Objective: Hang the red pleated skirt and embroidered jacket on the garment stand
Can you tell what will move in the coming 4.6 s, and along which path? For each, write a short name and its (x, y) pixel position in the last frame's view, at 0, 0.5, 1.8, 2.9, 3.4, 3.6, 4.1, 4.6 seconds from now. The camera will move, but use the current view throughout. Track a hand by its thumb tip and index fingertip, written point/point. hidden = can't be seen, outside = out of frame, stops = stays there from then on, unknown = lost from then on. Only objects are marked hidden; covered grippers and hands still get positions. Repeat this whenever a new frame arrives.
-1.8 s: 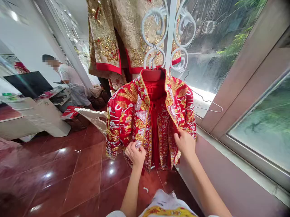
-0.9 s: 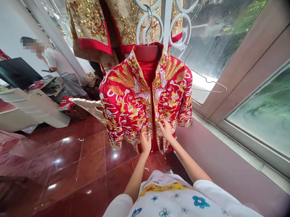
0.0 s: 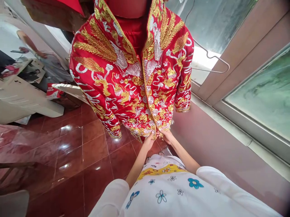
right hand: (159, 130)/(159, 128) (160, 134)/(160, 131) (159, 136)/(160, 134) (158, 134)/(158, 131) stops

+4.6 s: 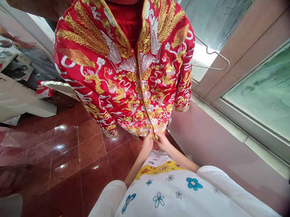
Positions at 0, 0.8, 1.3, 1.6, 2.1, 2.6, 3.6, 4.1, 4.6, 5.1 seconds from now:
red embroidered jacket on a red hanger: (135, 78) (136, 79) (137, 81) (138, 80) (139, 82) (138, 84) (133, 80) hidden (133, 69) (132, 84)
left hand: (152, 129)/(152, 125) (152, 132)/(149, 129) (152, 132)/(150, 131) (149, 125)/(148, 123) (149, 128)/(149, 128) (148, 116)/(149, 119) (140, 90)/(141, 97) (114, 76)/(117, 87) (85, 29)/(53, 13) (70, 15)/(85, 46)
right hand: (154, 132)/(154, 129) (160, 132)/(162, 133) (152, 131)/(154, 135) (144, 118)/(148, 121) (147, 122)/(149, 124) (144, 107)/(146, 110) (136, 73)/(139, 79) unknown

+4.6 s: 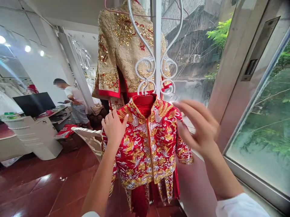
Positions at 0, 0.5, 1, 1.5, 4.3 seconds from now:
red embroidered jacket on a red hanger: (147, 142) (145, 144) (150, 141) (160, 196) outside
left hand: (126, 115)/(116, 109) (122, 110)/(122, 118) (122, 101)/(116, 108) (139, 168)/(136, 173) unknown
right hand: (181, 121)/(170, 108) (167, 109)/(170, 113) (180, 101)/(192, 106) (179, 166)/(181, 169) unknown

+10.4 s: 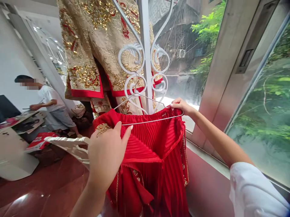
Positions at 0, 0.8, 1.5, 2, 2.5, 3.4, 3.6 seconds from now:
red pleated skirt: (147, 160) (151, 153) (146, 158) (149, 153) (148, 150) (146, 152) (140, 155)
left hand: (135, 125)/(125, 123) (160, 121)/(161, 121) (123, 131)/(113, 129) (97, 122)/(102, 128) unknown
right hand: (169, 106)/(174, 110) (184, 87)/(184, 86) (148, 105)/(146, 103) (117, 124)/(113, 110) (119, 123)/(114, 110) (121, 112)/(124, 119) (119, 108)/(120, 115)

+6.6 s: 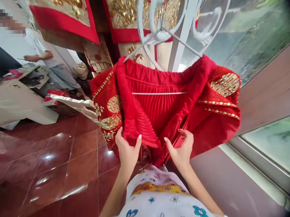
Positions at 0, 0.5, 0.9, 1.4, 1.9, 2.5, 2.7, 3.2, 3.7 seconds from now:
red pleated skirt: (161, 118) (159, 117) (157, 125) (151, 131) (144, 131) (148, 130) (149, 131) (154, 126) (154, 120)
left hand: (138, 134)/(124, 126) (98, 131)/(111, 131) (104, 82)/(100, 71) (98, 74)/(109, 79) (97, 50)/(104, 58) (117, 118)/(113, 122) (130, 125)/(123, 139) (150, 122)/(149, 122) (144, 153)/(147, 162)
right hand: (169, 136)/(182, 129) (168, 135)/(168, 138) (216, 99)/(221, 87) (233, 100)/(232, 90) (219, 65)/(210, 73) (186, 111)/(197, 116) (180, 117)/(186, 128) (166, 125)/(169, 123) (162, 150)/(160, 160)

